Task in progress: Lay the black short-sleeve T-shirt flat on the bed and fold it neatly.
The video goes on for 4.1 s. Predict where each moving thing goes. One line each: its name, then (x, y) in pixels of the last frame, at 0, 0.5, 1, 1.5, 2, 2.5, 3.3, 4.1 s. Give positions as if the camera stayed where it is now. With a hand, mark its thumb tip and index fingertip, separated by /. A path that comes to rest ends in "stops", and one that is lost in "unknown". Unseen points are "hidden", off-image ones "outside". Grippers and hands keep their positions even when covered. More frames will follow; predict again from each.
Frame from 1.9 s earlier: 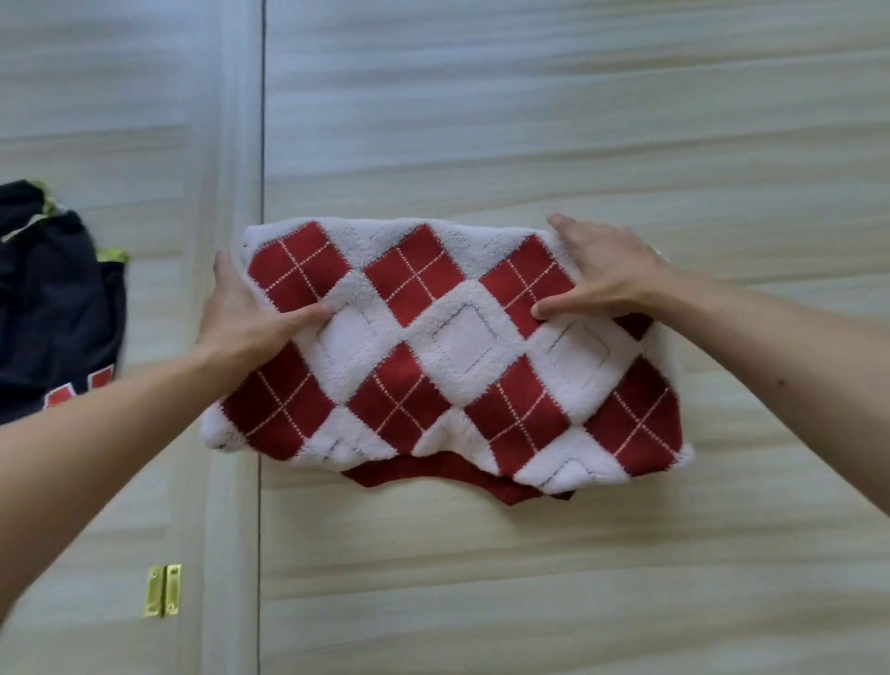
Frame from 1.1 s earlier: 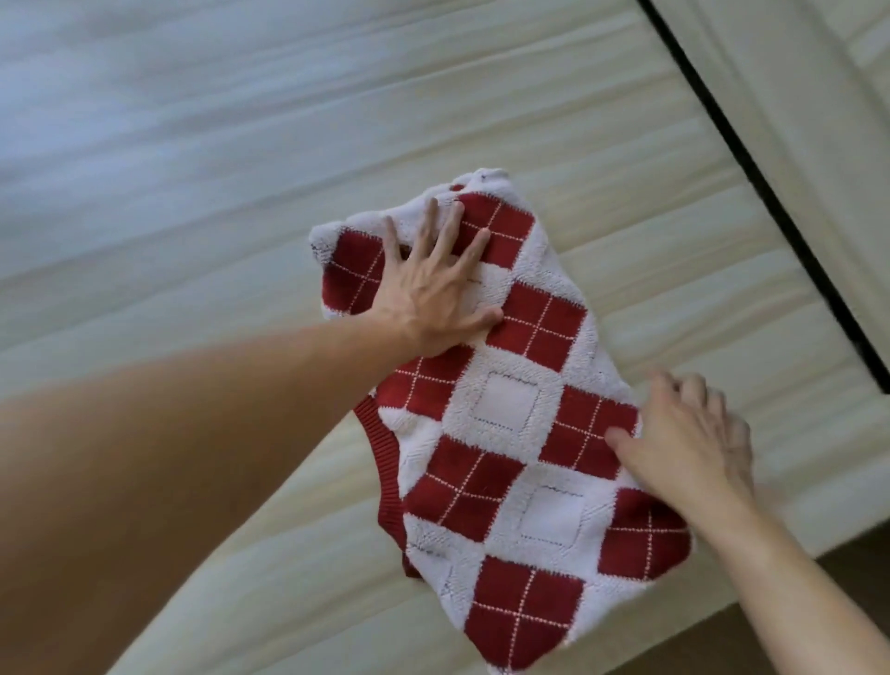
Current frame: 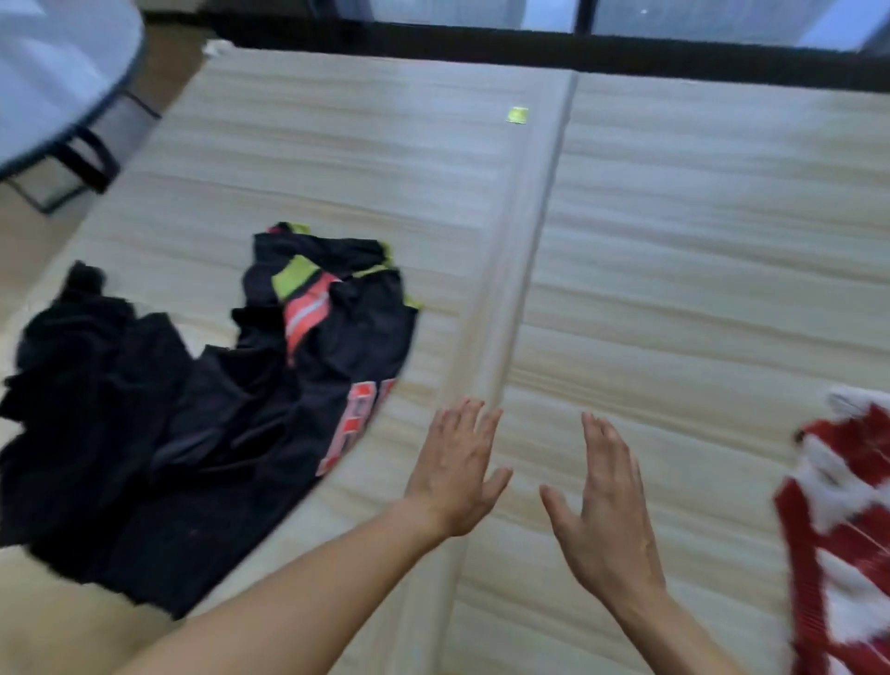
black printed short-sleeve T-shirt: (285, 411) (285, 411) (295, 417) (335, 456) (415, 300) hidden hidden hidden
left hand: (499, 455)/(483, 397) (291, 436)/(262, 399) (337, 508)/(364, 506) (387, 419)/(359, 383) unknown
right hand: (536, 482)/(577, 411) (317, 427)/(347, 389) (327, 419)/(374, 399) (330, 502)/(326, 489) unknown

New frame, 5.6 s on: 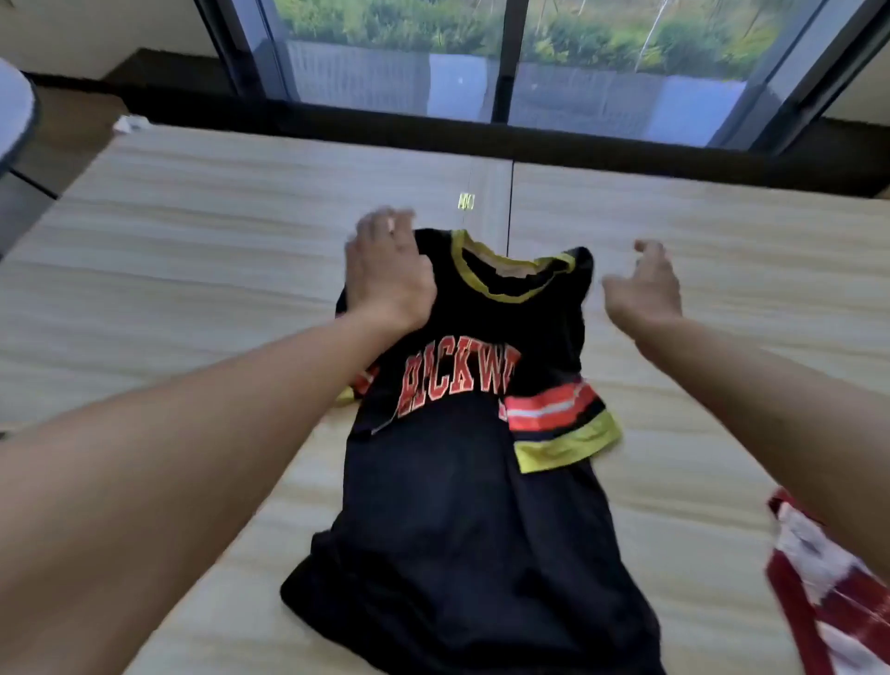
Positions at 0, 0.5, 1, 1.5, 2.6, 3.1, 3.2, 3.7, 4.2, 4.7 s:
black printed short-sleeve T-shirt: (470, 452) (470, 452) (479, 482) (452, 511) (520, 481) (524, 477) (524, 477) (524, 477) (471, 434) (480, 409)
left hand: (425, 276)/(410, 236) (391, 561)/(366, 506) (366, 626)/(357, 602) outside/(222, 674) (603, 478)/(573, 428) (620, 475)/(574, 418) (620, 465)/(570, 412) (424, 405)/(404, 370) (333, 332)/(334, 332) (309, 331)/(282, 315)
right hand: (597, 294)/(619, 267) (536, 622)/(559, 560) outside/(621, 646) outside (848, 380)/(848, 354) (676, 426)/(692, 392) (671, 403)/(692, 370) (472, 386)/(488, 354) (448, 396)/(473, 361) (449, 397)/(473, 361)

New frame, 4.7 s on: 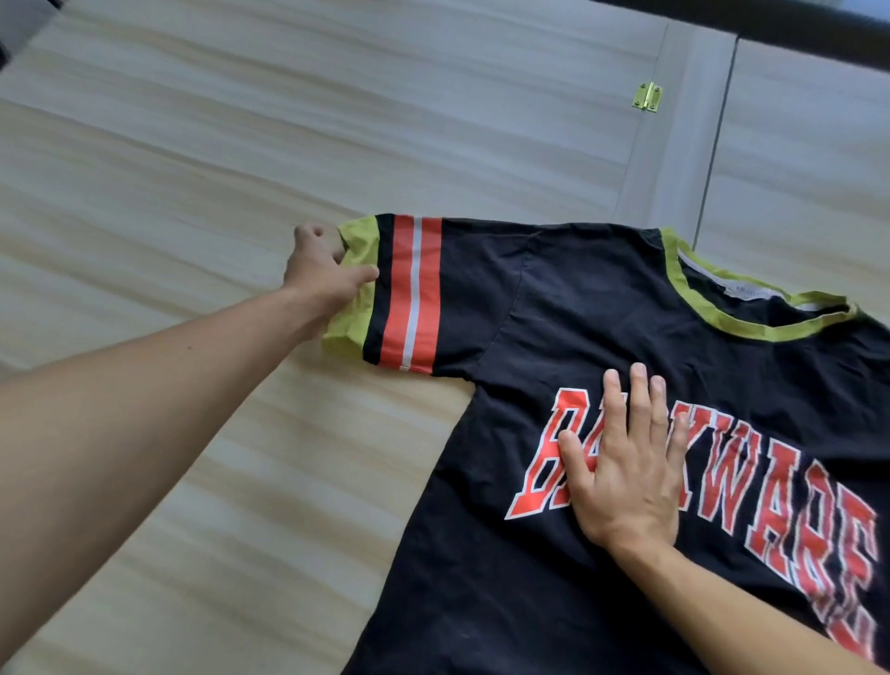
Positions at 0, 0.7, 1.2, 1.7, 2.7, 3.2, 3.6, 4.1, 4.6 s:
black printed short-sleeve T-shirt: (640, 480) (709, 563) (678, 564) (609, 523) (652, 517) (644, 516) (733, 604) outside outside
left hand: (372, 274)/(336, 240) (669, 363)/(692, 323) (661, 433)/(634, 353) (846, 598)/(824, 491) (841, 602)/(776, 550) (846, 604)/(780, 545) (871, 622)/(802, 554) (628, 496)/(701, 399) (524, 491)/(564, 477)
right hand: (572, 427)/(620, 374) (572, 425)/(592, 413) (857, 535)/(875, 495) outside (829, 443)/(846, 381) (762, 368)/(830, 310) (849, 406)/(845, 384) (834, 644)/(809, 601) outside

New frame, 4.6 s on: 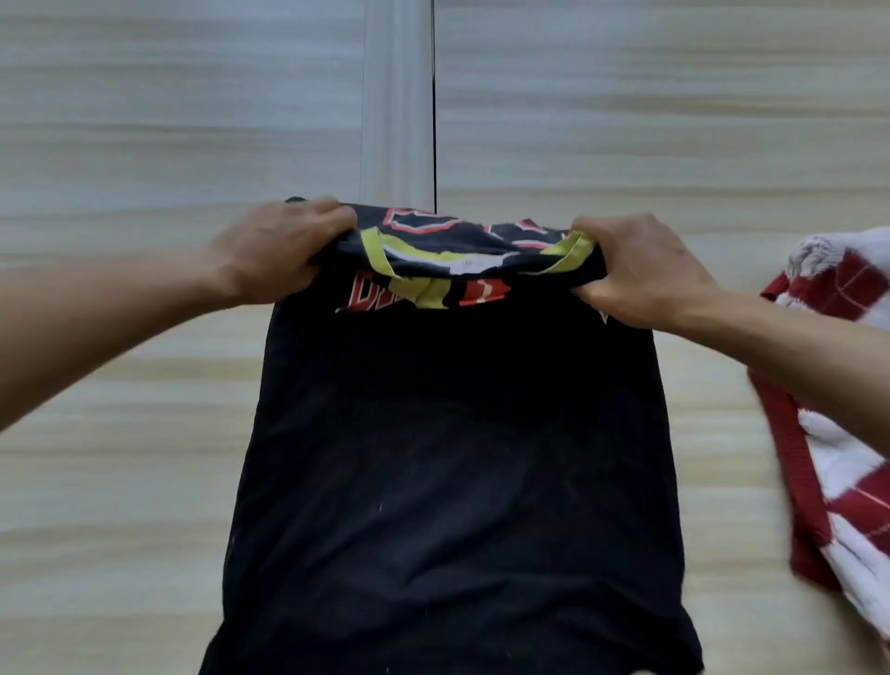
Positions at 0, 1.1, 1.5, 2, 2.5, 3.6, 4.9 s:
black printed short-sleeve T-shirt: (459, 438) (467, 547) (498, 540) (495, 532) (497, 565) (497, 565) (328, 518)
left hand: (312, 257)/(337, 237) outside/(627, 646) (434, 515)/(455, 478) (305, 490)/(287, 482) (273, 491)/(229, 487) (526, 529)/(516, 436) (280, 632)/(291, 564)
right hand: (579, 280)/(579, 262) (558, 519)/(601, 495) (653, 602)/(673, 602) (633, 638)/(614, 626) (578, 548)/(599, 524) (562, 425)/(581, 364) (334, 284)/(358, 283)

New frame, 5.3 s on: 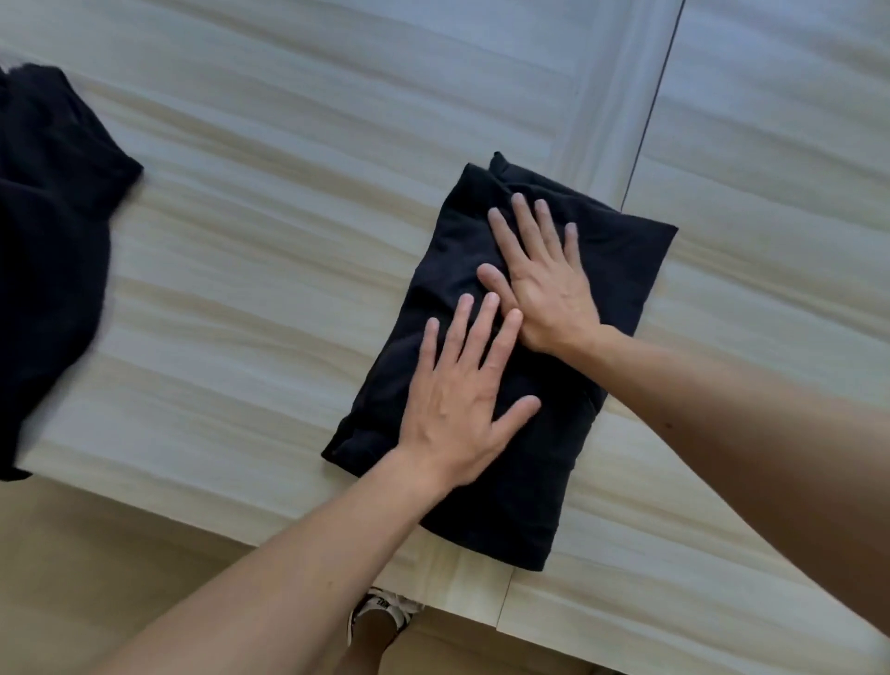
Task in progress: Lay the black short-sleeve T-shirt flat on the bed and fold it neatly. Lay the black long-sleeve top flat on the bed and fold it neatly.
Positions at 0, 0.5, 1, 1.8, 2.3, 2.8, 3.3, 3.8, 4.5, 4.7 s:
black printed short-sleeve T-shirt: (501, 362) (492, 351) (510, 350) (629, 419) outside outside stops
black top with white-trimmed collar: (53, 244) (53, 244) (53, 244) (53, 244) (53, 244) (53, 244) (53, 244) (53, 244) outside outside
left hand: (524, 388)/(501, 313) (496, 569)/(504, 546) (487, 555)/(474, 551) (599, 455)/(590, 382) outside outside outside (513, 345)/(491, 242) (53, 308)/(13, 241) outside/(41, 231)
right hand: (483, 264)/(495, 210) (606, 222)/(616, 223) (662, 229)/(678, 227) (676, 432)/(723, 354) outside outside outside (544, 353)/(613, 225) (127, 339)/(143, 233) (159, 330)/(207, 239)

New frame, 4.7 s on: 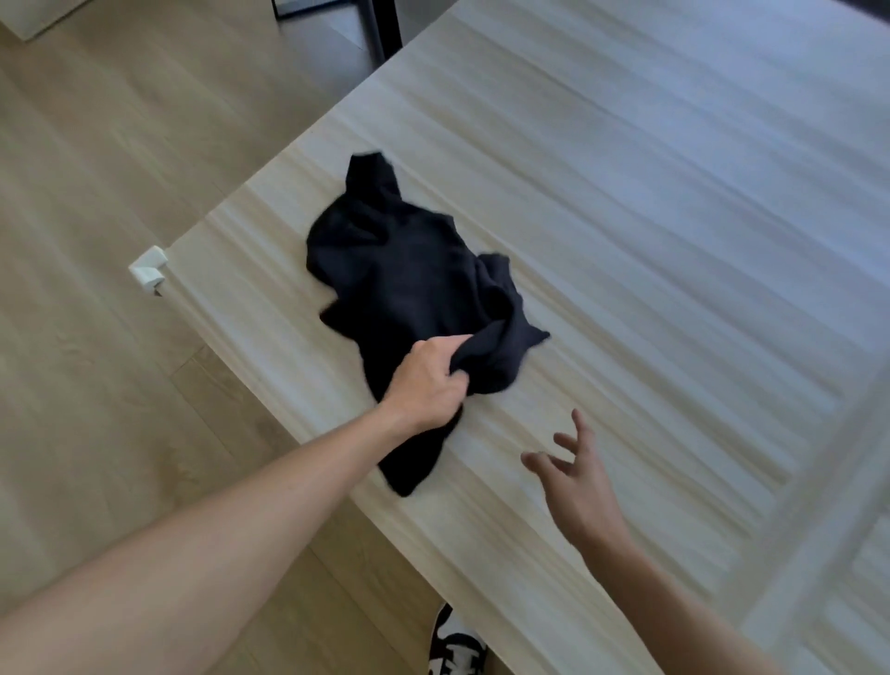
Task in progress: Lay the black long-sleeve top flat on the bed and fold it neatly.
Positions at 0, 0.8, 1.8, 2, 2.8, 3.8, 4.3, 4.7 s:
black top with white-trimmed collar: (417, 306) outside hidden hidden hidden outside (797, 569) (758, 549)
left hand: (457, 374)/(481, 362) outside unknown
right hand: (527, 459)/(572, 400) outside unknown

